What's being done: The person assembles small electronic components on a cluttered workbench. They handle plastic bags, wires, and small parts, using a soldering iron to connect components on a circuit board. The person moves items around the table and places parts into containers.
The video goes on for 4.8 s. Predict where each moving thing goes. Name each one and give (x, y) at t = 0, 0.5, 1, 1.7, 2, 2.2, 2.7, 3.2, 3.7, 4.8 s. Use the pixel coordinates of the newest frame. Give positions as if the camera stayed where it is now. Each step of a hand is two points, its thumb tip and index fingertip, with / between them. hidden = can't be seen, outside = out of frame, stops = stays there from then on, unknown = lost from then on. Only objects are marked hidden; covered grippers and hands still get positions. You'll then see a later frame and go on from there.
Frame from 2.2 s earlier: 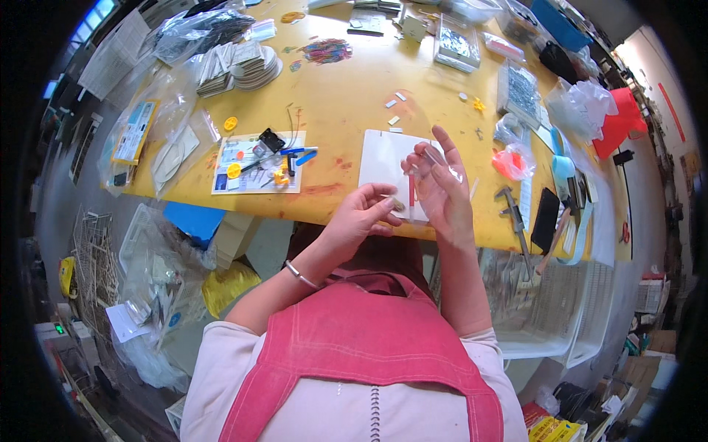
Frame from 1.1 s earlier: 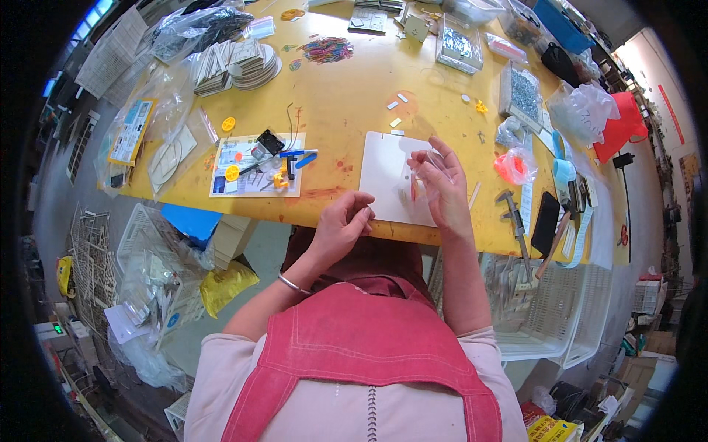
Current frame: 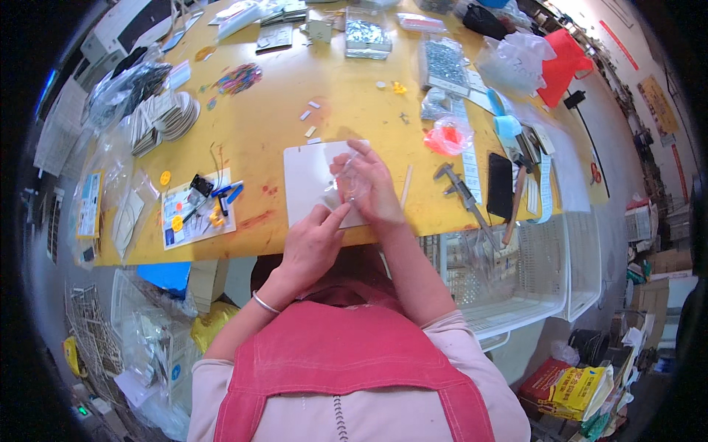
left hand: (338, 233)/(346, 207) (338, 228)/(347, 206) (340, 230)/(349, 212) (341, 235)/(345, 225) (342, 235)/(346, 226) (343, 236)/(346, 227) (341, 237)/(346, 222) (343, 229)/(350, 207) (344, 232)/(348, 206) (340, 231)/(338, 206)

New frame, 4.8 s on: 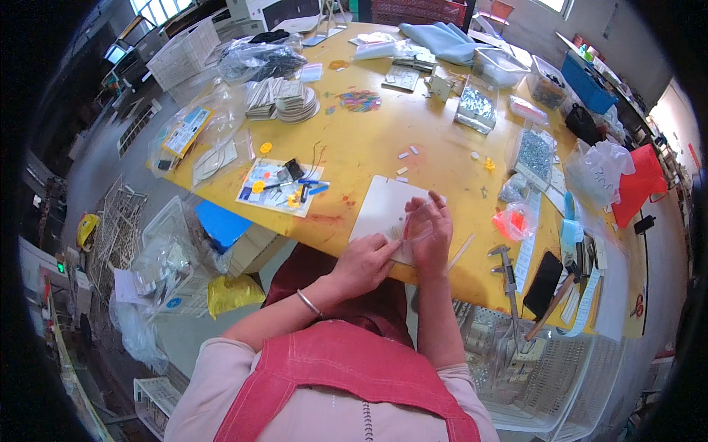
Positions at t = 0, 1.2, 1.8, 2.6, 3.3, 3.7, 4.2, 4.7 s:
small clear zip bag: (413, 224) (420, 232) (426, 236) (416, 224) (339, 216) (336, 219) (322, 202) (346, 196)
yellow plastic gear wheel: (265, 147) (265, 147) (271, 144) (260, 186) (313, 193) (325, 200) hidden hidden
yellow plastic gear wheel: (258, 187) (258, 187) (258, 187) (262, 186) (307, 191) (318, 198) (307, 183) hidden
left hand: (390, 262)/(399, 241) (291, 163)/(293, 160) (273, 150)/(273, 143) (267, 195)/(265, 181) (313, 196)/(316, 185) (321, 205)/(333, 197) (314, 188)/(323, 184) (271, 153)/(272, 148)
right hand: (431, 205)/(432, 192) (436, 210)/(437, 196) (442, 211)/(445, 200) (425, 203)/(433, 189) (317, 221)/(332, 173) (316, 228)/(323, 183) (304, 211)/(313, 167) (324, 204)/(340, 162)

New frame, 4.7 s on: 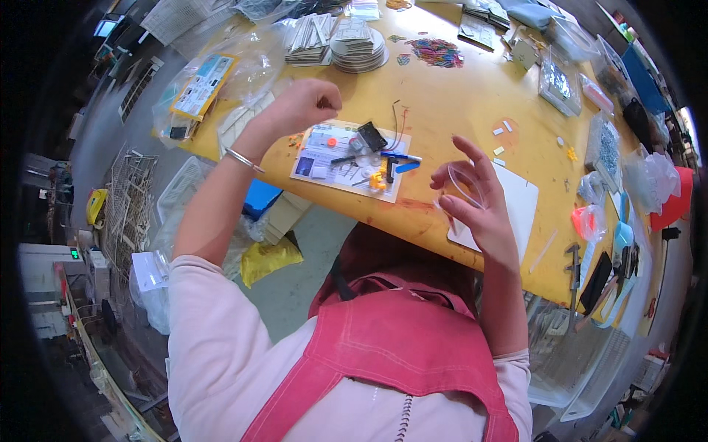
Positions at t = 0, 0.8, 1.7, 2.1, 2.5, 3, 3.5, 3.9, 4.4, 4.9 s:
small clear zip bag: (464, 192) (452, 196) (450, 198) (456, 202) (451, 205) (425, 221) (439, 210) (451, 209) (443, 209) (449, 214)
bunch of small yellow plastic brackets: (376, 180) (376, 180) (376, 180) (377, 181) (368, 174) (423, 209) hidden hidden hidden hidden
small silver motor: (357, 144) (357, 144) (357, 144) (357, 144) (357, 144) (357, 144) (357, 144) (353, 143) (420, 180) hidden
left hand: (336, 113)/(337, 106) (332, 145)/(330, 138) (402, 143)/(411, 134) (381, 192)/(380, 166) (375, 186)/(370, 168) (423, 223)/(418, 201) (354, 158)/(353, 144) (354, 149)/(348, 138) (407, 184)/(402, 171) (402, 202)/(407, 192)
right hand: (438, 202)/(450, 143) (433, 203)/(446, 149) (424, 211)/(439, 152) (433, 212)/(449, 156) (428, 215)/(446, 159) (406, 223)/(423, 164) (417, 220)/(442, 158) (426, 214)/(453, 157) (420, 216)/(443, 160) (431, 221)/(451, 164)

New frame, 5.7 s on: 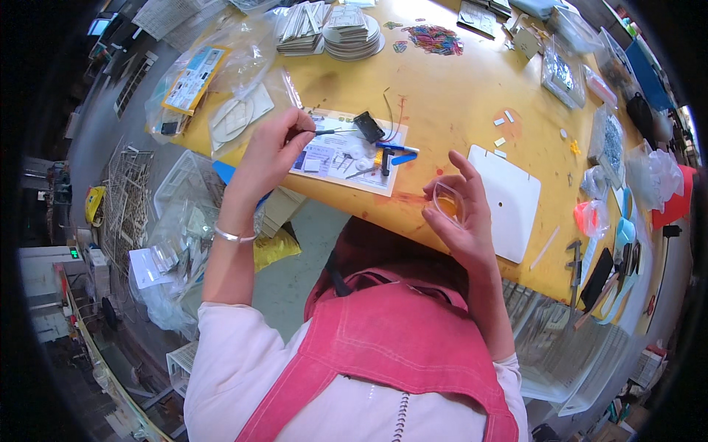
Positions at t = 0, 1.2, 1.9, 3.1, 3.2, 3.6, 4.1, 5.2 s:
small clear zip bag: (447, 204) (440, 223) (442, 224) (449, 219) stops
small black screwdriver: (326, 131) (436, 217) hidden hidden hidden hidden hidden hidden
bunch of small metal shafts and white fittings: (345, 160) (345, 160) (345, 160) (345, 160) (342, 166) (341, 169) (343, 172) (364, 174)
left hand: (313, 138)/(313, 130) (438, 243)/(441, 236) (438, 257)/(441, 243) (342, 178)/(336, 167) (345, 174)/(337, 168) (342, 171)/(337, 170) (341, 172)/(337, 170) (353, 174)/(351, 170)
right hand: (427, 210)/(451, 152) (417, 241)/(438, 182) (419, 244)/(445, 178) (438, 223)/(464, 170) stops

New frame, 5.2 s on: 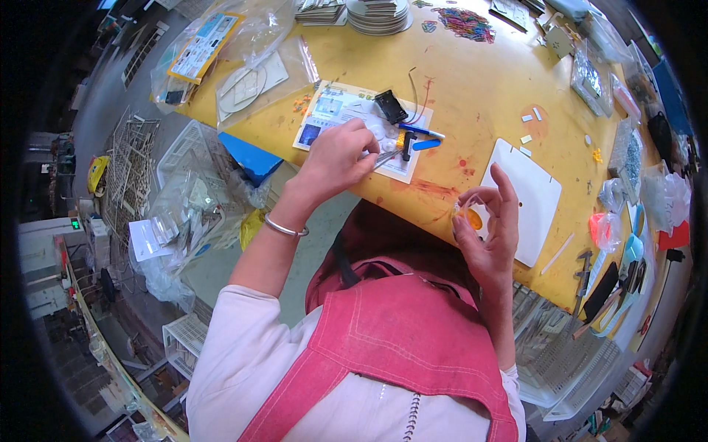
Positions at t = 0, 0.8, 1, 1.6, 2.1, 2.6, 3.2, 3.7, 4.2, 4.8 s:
bunch of small metal shafts and white fittings: (383, 157) (384, 158) (371, 149) hidden hidden hidden hidden hidden hidden (417, 136)
left hand: (369, 155)/(368, 151) (373, 163)/(377, 157) (366, 154)/(369, 149) (365, 146)/(365, 140) (390, 149)/(384, 138) (386, 147)/(378, 139) (380, 155)/(373, 141) (390, 138)/(385, 128) (391, 134)/(387, 122) (406, 142)/(400, 132)

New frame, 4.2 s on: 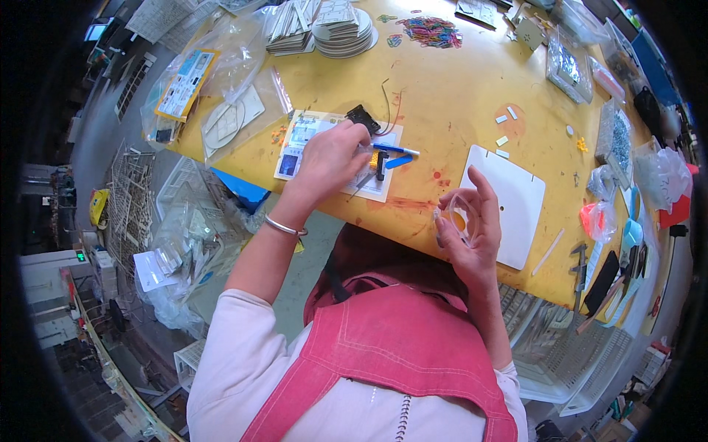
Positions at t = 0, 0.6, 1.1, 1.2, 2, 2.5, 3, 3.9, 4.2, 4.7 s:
small clear zip bag: (456, 220) (450, 219) (448, 234) (444, 226) (448, 217) (444, 218) (451, 220) (461, 211) (458, 212) (446, 224)
small white plastic wheel: (346, 154) (346, 154) (346, 154) (346, 154) (345, 145) (384, 157) hidden hidden hidden hidden
left hand: (366, 154)/(361, 143) (376, 162)/(369, 154) (448, 230)/(456, 223) (446, 227)/(451, 217) (343, 147)/(339, 133) (369, 158)/(371, 150) (385, 167)/(391, 156) (369, 163)/(370, 156) (365, 155)/(362, 151) (438, 202)/(434, 199)
right hand: (441, 220)/(469, 170) (431, 221)/(459, 168) (427, 230)/(447, 170) (425, 229)/(447, 169) (429, 223)/(454, 164) (425, 224)/(449, 165) (432, 227)/(462, 168) (449, 208)/(472, 163) (440, 211)/(466, 162) (422, 223)/(449, 165)

